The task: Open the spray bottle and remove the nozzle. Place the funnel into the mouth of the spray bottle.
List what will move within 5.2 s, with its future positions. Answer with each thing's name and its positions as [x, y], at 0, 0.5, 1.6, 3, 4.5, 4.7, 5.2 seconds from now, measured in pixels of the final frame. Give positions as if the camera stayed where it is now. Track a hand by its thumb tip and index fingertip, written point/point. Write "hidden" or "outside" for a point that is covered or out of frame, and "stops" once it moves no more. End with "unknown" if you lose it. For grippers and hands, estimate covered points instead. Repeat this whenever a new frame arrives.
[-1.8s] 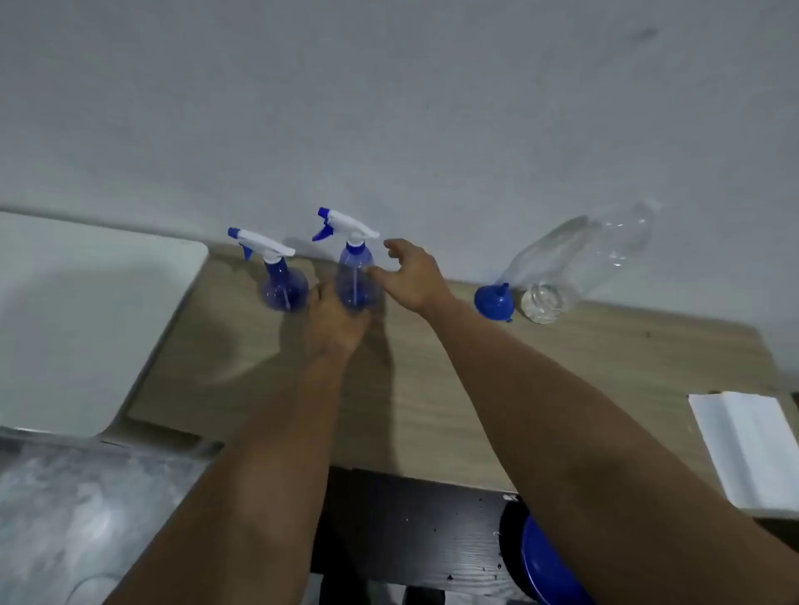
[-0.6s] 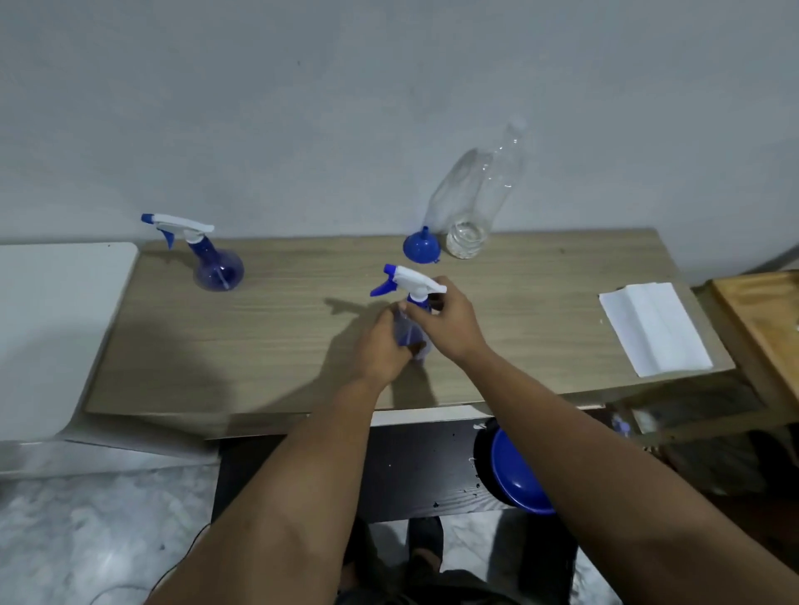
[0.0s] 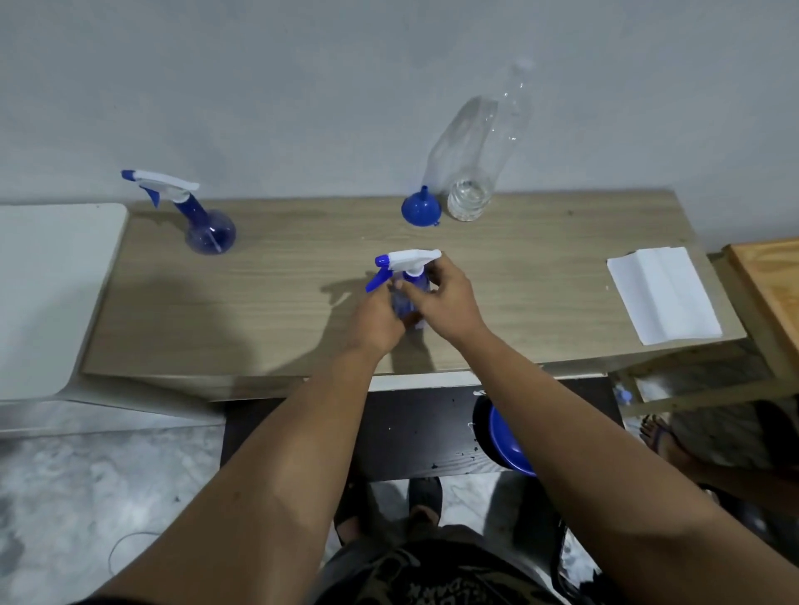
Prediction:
translucent blue spray bottle body: [409, 301] [413, 304] [417, 311] [416, 305] [387, 225] [389, 235] [411, 281]
white and blue trigger nozzle: [407, 262] [412, 268] [427, 249] [470, 320] stops
left hand: [412, 311]/[410, 292] [429, 321]/[420, 300] [427, 324]/[412, 297] [425, 322]/[412, 289] [398, 254]/[388, 222] [401, 263]/[389, 232] [421, 307]/[409, 278]
right hand: [399, 285]/[411, 267] [410, 291]/[413, 267] [426, 272]/[420, 261] [484, 330]/[497, 325] [416, 226]/[426, 201] [412, 218]/[427, 189] [408, 216]/[434, 191]

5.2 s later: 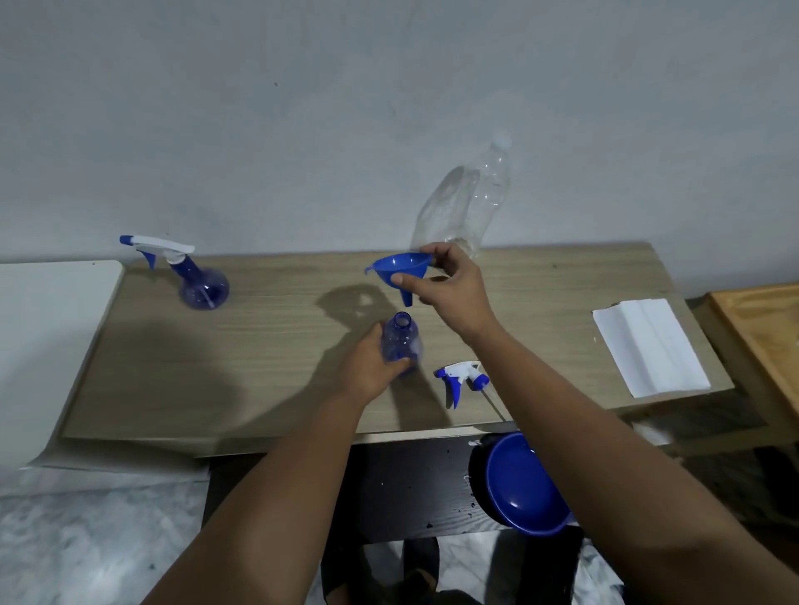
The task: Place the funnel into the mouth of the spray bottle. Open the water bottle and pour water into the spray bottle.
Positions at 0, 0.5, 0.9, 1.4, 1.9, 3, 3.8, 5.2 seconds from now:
translucent blue spray bottle body: [401, 342] [402, 361] [400, 362] [398, 359] stops
blue plastic funnel: [402, 271] [403, 315] [403, 318] [402, 317] [408, 320] stops
clear plastic water bottle: [481, 202] [481, 202] [481, 202] [481, 202] [481, 202] [523, 293] [534, 305] [535, 298]
small white bottle cap: [502, 141] [502, 141] [502, 141] [502, 141] [502, 141] [570, 231] [598, 253] [557, 353]
left hand: [411, 365]/[399, 335] [417, 369]/[404, 341] [415, 367]/[401, 345] [415, 371]/[403, 342] [346, 281]/[340, 243] [569, 298]/[531, 241] [583, 317]/[550, 255] [576, 315]/[543, 254]
right hand: [397, 281]/[422, 256] [391, 349]/[418, 278] [384, 349]/[408, 287] [382, 350]/[406, 289] [493, 191]/[502, 184] [546, 238]/[563, 223] [572, 262]/[582, 253] [545, 359]/[545, 351]

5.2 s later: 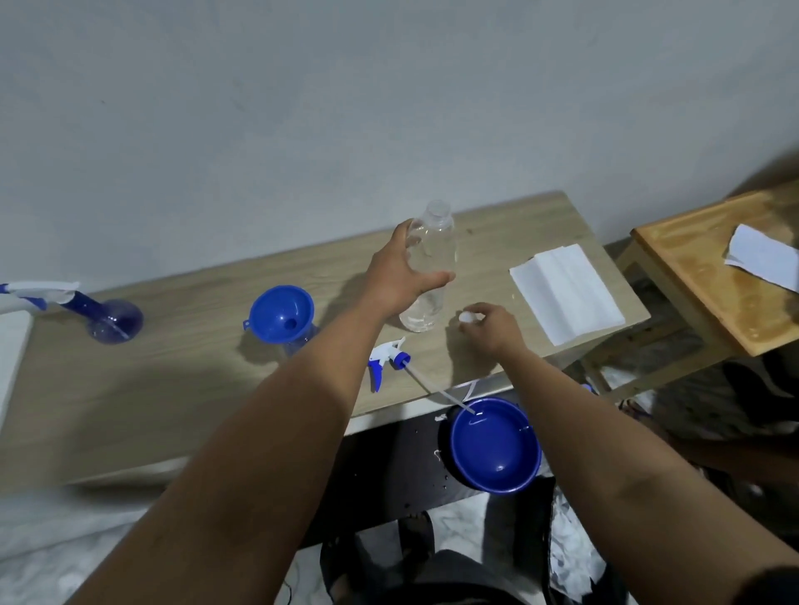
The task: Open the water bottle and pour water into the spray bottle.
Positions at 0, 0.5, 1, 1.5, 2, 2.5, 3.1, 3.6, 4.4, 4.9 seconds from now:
clear plastic water bottle: [428, 267] [430, 264] [428, 234] [373, 337] [390, 377] [392, 371] [384, 361] stops
small white bottle cap: [468, 317] [461, 324] [453, 331] stops
left hand: [454, 277]/[418, 222] [459, 273]/[422, 220] [399, 230]/[360, 183] [300, 351]/[254, 274] [294, 358]/[271, 301] stops
right hand: [460, 324]/[462, 317] [417, 318]/[442, 258] [396, 230]/[436, 180] [316, 309]/[342, 263] [340, 357]/[357, 317] [341, 358]/[356, 316] [341, 359]/[360, 314] [340, 364]/[362, 314] [339, 366]/[362, 305] [340, 363]/[364, 306]

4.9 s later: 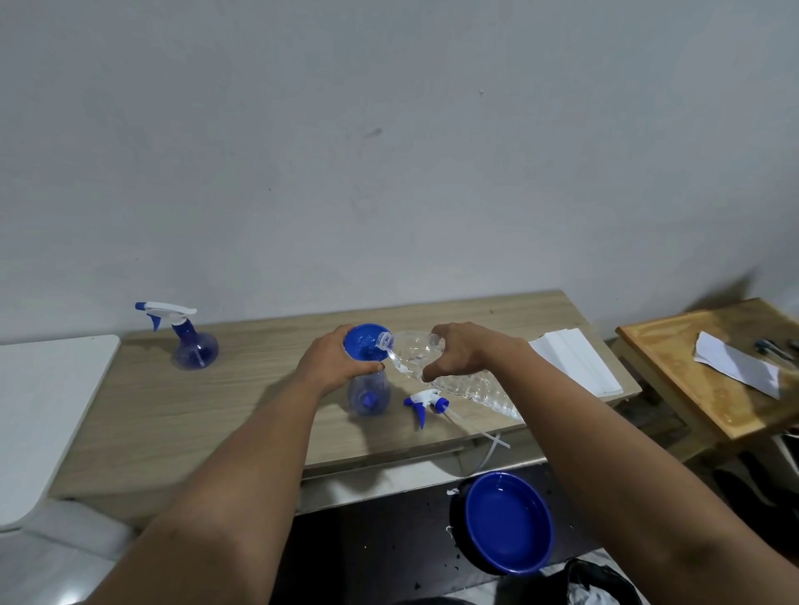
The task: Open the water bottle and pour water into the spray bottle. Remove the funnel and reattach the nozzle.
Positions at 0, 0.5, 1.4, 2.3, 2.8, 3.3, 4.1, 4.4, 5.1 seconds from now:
blue plastic funnel: [367, 343] [368, 344] [368, 347] [368, 347] [358, 342] [380, 315] [384, 335] [384, 346] [384, 346]
clear plastic water bottle: [456, 371] [458, 375] [445, 301] stops
left hand: [384, 368]/[364, 331] [384, 368]/[365, 333] [383, 398]/[366, 372] [386, 392]/[376, 378] unknown
right hand: [422, 376]/[434, 342] [416, 357]/[423, 328] [424, 294]/[458, 273] [418, 332]/[421, 318] [364, 364]/[371, 336] [369, 334]/[379, 307] [382, 371]/[399, 352] [428, 383]/[430, 379] [439, 411]/[451, 406]

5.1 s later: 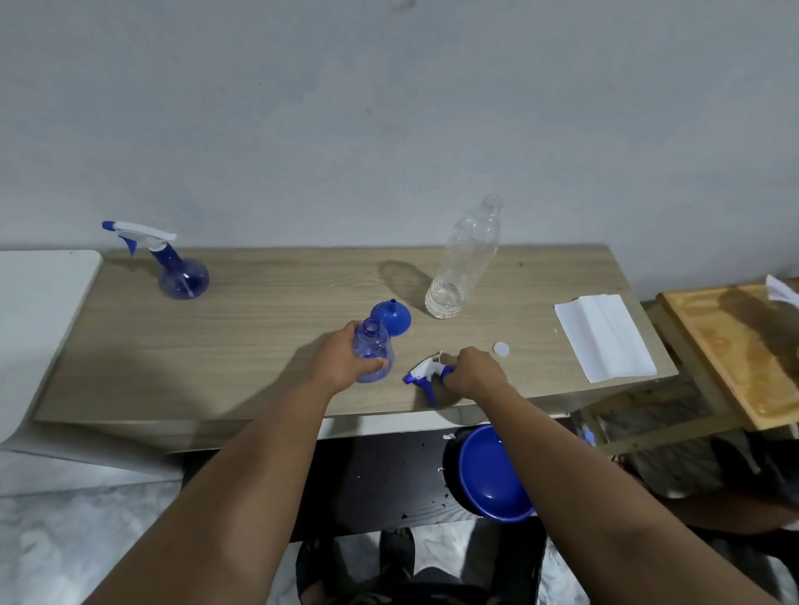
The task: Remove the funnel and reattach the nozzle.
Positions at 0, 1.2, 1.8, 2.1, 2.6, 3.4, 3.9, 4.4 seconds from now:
white and blue trigger nozzle: [427, 371] [378, 274] [368, 317] [367, 318] [366, 319] [377, 306] [376, 313] [377, 313]
left hand: [383, 364]/[374, 336] [385, 368]/[372, 343] [379, 372]/[375, 336] [379, 366]/[379, 351] [376, 367]/[375, 359] [384, 367]/[377, 343] [368, 369]/[371, 352] [371, 366]/[374, 343]
right hand: [446, 377]/[460, 371] [376, 293]/[374, 277] [365, 337]/[376, 327] [366, 337]/[375, 325] [356, 342]/[383, 329] [365, 340]/[380, 320] [359, 339]/[380, 327] [368, 347]/[381, 325]

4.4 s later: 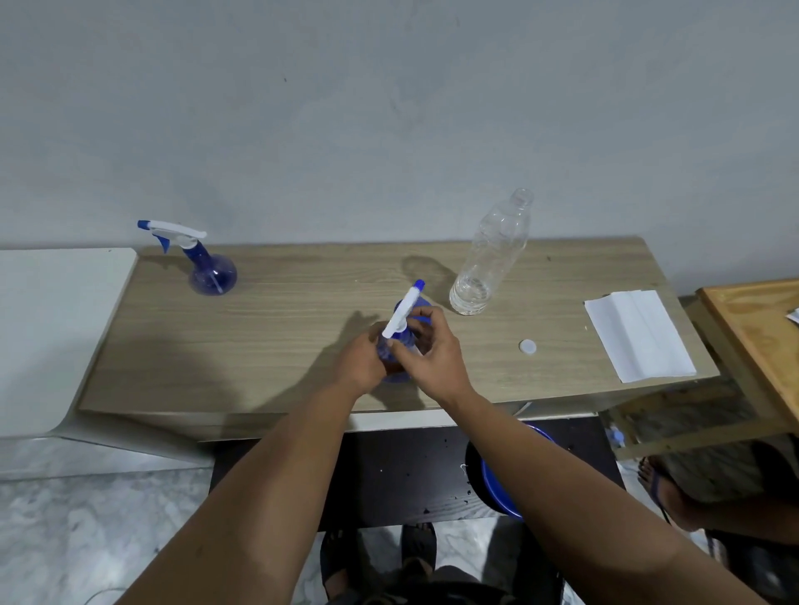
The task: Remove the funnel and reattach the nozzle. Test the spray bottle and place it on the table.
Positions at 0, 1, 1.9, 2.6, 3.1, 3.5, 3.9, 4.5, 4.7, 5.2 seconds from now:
translucent blue spray bottle body: [396, 357] [394, 358] [383, 397] [306, 405] [362, 460] [377, 454] [381, 450] [326, 391] [287, 336] [262, 245]
white and blue trigger nozzle: [403, 311] [400, 315] [405, 331] [278, 334] [289, 387] [302, 382] [306, 379] [278, 309] [259, 255] [249, 188]
left hand: [396, 363]/[398, 340] [397, 367]/[397, 340] [368, 421]/[362, 369] [241, 401]/[224, 359] [233, 405]/[204, 368] [250, 404]/[215, 372] [259, 417]/[217, 387] [309, 401]/[264, 351] [304, 357]/[287, 324] [282, 262]/[260, 240]
right hand: [393, 345]/[406, 323] [392, 345]/[394, 329] [388, 345]/[386, 325] [277, 356]/[252, 335] [300, 407]/[296, 407] [311, 405]/[308, 404] [315, 403]/[315, 401] [279, 333]/[273, 330] [251, 283]/[236, 274] [240, 220]/[250, 209]

